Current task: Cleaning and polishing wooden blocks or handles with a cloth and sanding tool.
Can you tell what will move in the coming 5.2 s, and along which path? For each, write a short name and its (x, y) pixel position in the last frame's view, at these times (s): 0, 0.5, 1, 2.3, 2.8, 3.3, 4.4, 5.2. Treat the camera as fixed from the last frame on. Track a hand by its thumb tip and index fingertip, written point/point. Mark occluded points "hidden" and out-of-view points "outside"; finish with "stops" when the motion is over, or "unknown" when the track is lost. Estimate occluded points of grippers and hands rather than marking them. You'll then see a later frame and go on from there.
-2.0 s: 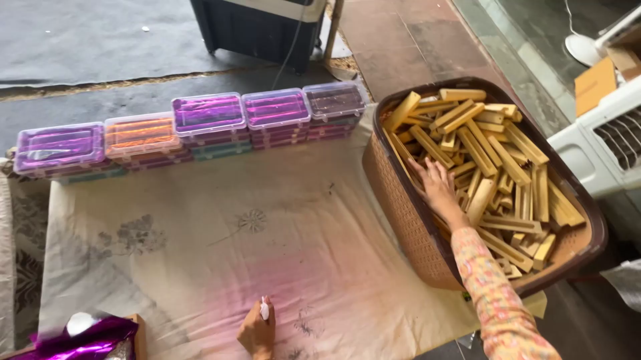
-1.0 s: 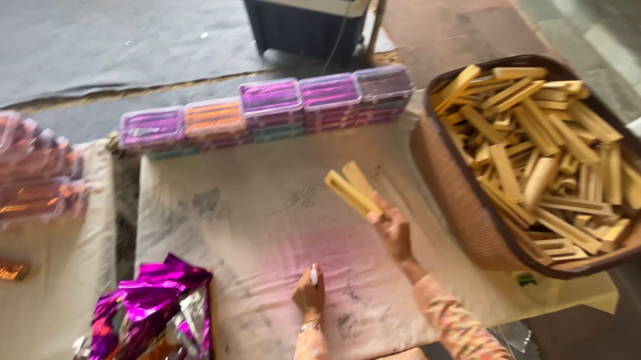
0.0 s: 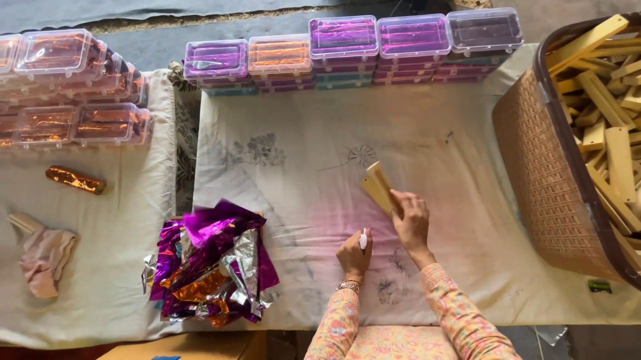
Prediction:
slotted wooden handle block: (380, 197) (377, 200) (405, 201) (400, 219) (394, 226) (392, 226) (403, 220) (395, 224)
wooden handle block with two holes: (386, 187) (379, 191) (415, 192) stops
small white and purple cloth: (363, 240) (364, 238) (366, 234) (424, 210) (409, 210) (408, 213) (398, 222) (407, 215)
left hand: (369, 229)/(364, 241) (369, 228)/(365, 239) (374, 226)/(365, 236) (382, 238)/(375, 225) stops
right hand: (392, 207)/(399, 191) (393, 213)/(395, 196) (402, 208)/(412, 183) (439, 221)/(433, 212) (406, 223)/(408, 217) (403, 224)/(406, 218) (396, 226)/(396, 218) (409, 222)/(412, 205)

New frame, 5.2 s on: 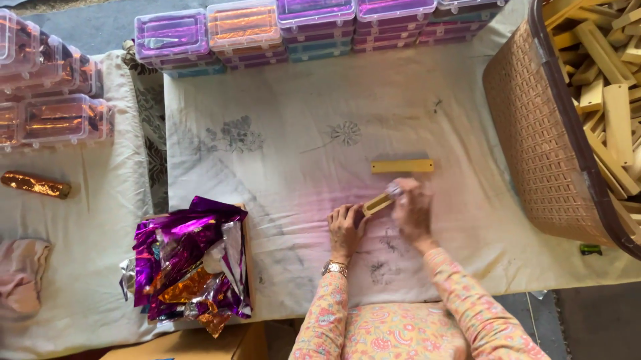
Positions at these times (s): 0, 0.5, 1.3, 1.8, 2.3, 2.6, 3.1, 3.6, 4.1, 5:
small white and purple cloth: (395, 190) (388, 194) (361, 204) (367, 204) (368, 203) (403, 183) (363, 209) (367, 206) (369, 212) (404, 184)
right hand: (398, 197)/(400, 180) (394, 206)/(390, 188) (373, 218)/(362, 205) (375, 219)/(368, 206) (379, 216)/(369, 205) (411, 192)/(405, 184) (367, 217)/(365, 204) (375, 218)/(369, 206) (376, 214)/(373, 203) (405, 195)/(400, 187)

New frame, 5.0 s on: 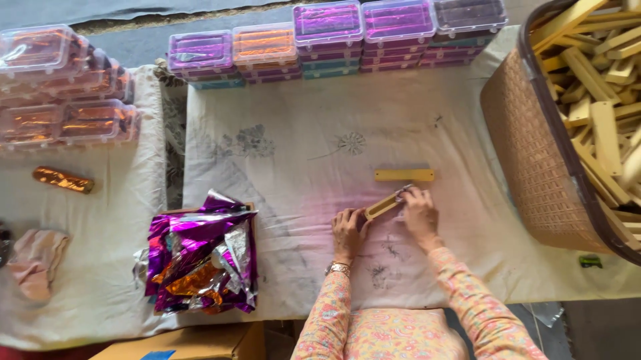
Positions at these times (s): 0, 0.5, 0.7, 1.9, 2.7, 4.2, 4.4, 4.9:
small white and purple cloth: (406, 193) (401, 196) (372, 217) (392, 203) (392, 200) (385, 214) (388, 212) (386, 208)
left hand: (371, 221)/(363, 208) (370, 220)/(363, 207) (369, 222)/(364, 208) (382, 288)/(325, 284) (395, 236)/(354, 214) (372, 219)/(362, 208) stops
right hand: (407, 203)/(402, 196) (407, 205)/(401, 189) (390, 222)/(378, 205) (396, 215)/(392, 201) (397, 213)/(392, 198) (389, 212)/(386, 204) (396, 212)/(389, 202) (394, 216)/(386, 200)

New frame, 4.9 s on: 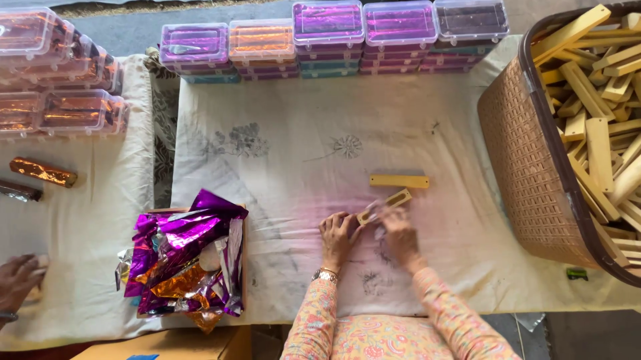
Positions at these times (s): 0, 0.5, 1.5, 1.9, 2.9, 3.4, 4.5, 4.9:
small white and purple cloth: (379, 216) (375, 222) (369, 217) (365, 219) (361, 218) (364, 217) (367, 221) (387, 213)
right hand: (386, 224)/(379, 207) (383, 226)/(377, 213) (387, 230)/(376, 211) (382, 235)/(370, 219) (376, 233)/(366, 212) (381, 232)/(370, 211) (378, 226)/(369, 216) (393, 221)/(382, 210)

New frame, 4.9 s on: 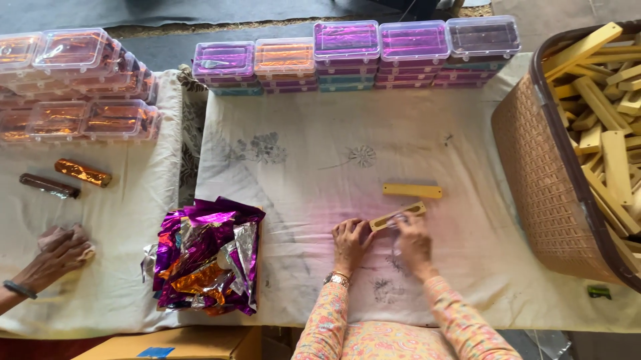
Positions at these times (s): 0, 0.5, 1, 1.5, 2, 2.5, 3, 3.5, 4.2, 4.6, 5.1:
small white and purple cloth: (399, 222) (407, 217) (383, 227) (378, 230) (381, 227) (380, 226) (387, 226) (405, 215) (429, 232) (381, 227) (381, 227)
left hand: (373, 233)/(365, 220) (377, 234)/(369, 215) (376, 222)/(381, 230) (371, 226)/(379, 230) (372, 227)/(379, 231) (372, 225)/(378, 229) (372, 226)/(379, 230) (374, 225)/(381, 229) (377, 225)/(377, 224) stops
right hand: (404, 230)/(394, 219) (414, 229)/(404, 215) (395, 240)/(389, 221) (391, 240)/(383, 224) (392, 241)/(383, 226) (401, 237)/(389, 224) (402, 234)/(393, 223) (412, 229)/(403, 218) (429, 249)/(426, 230) (397, 242)/(384, 226) (398, 243)/(383, 226)

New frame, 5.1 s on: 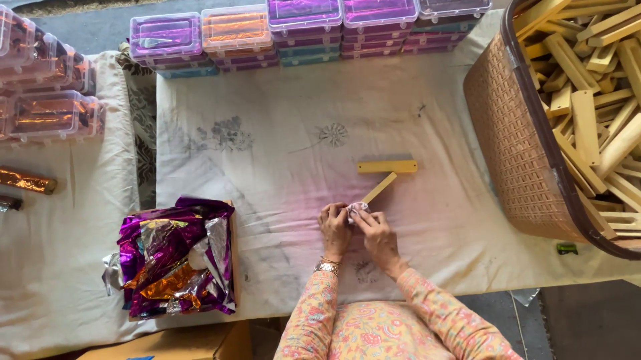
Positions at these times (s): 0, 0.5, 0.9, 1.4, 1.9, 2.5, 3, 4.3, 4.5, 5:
slotted wooden handle block: (375, 191) (375, 191) (369, 196) (369, 194) (368, 197) (370, 196) (369, 197) (378, 204) stops
small white and purple cloth: (358, 210) (362, 204) (388, 180) (387, 176) (389, 179) (390, 178) (384, 183) (402, 188) (367, 211) (406, 186)
right hand: (375, 224)/(359, 209) (378, 219)/(363, 206) (396, 196)/(383, 184) (396, 192)/(383, 179) (399, 194)/(385, 182) (400, 192)/(387, 179) (397, 199)/(379, 185) (407, 208)/(395, 190) (383, 229)/(368, 213) (414, 194)/(406, 181)

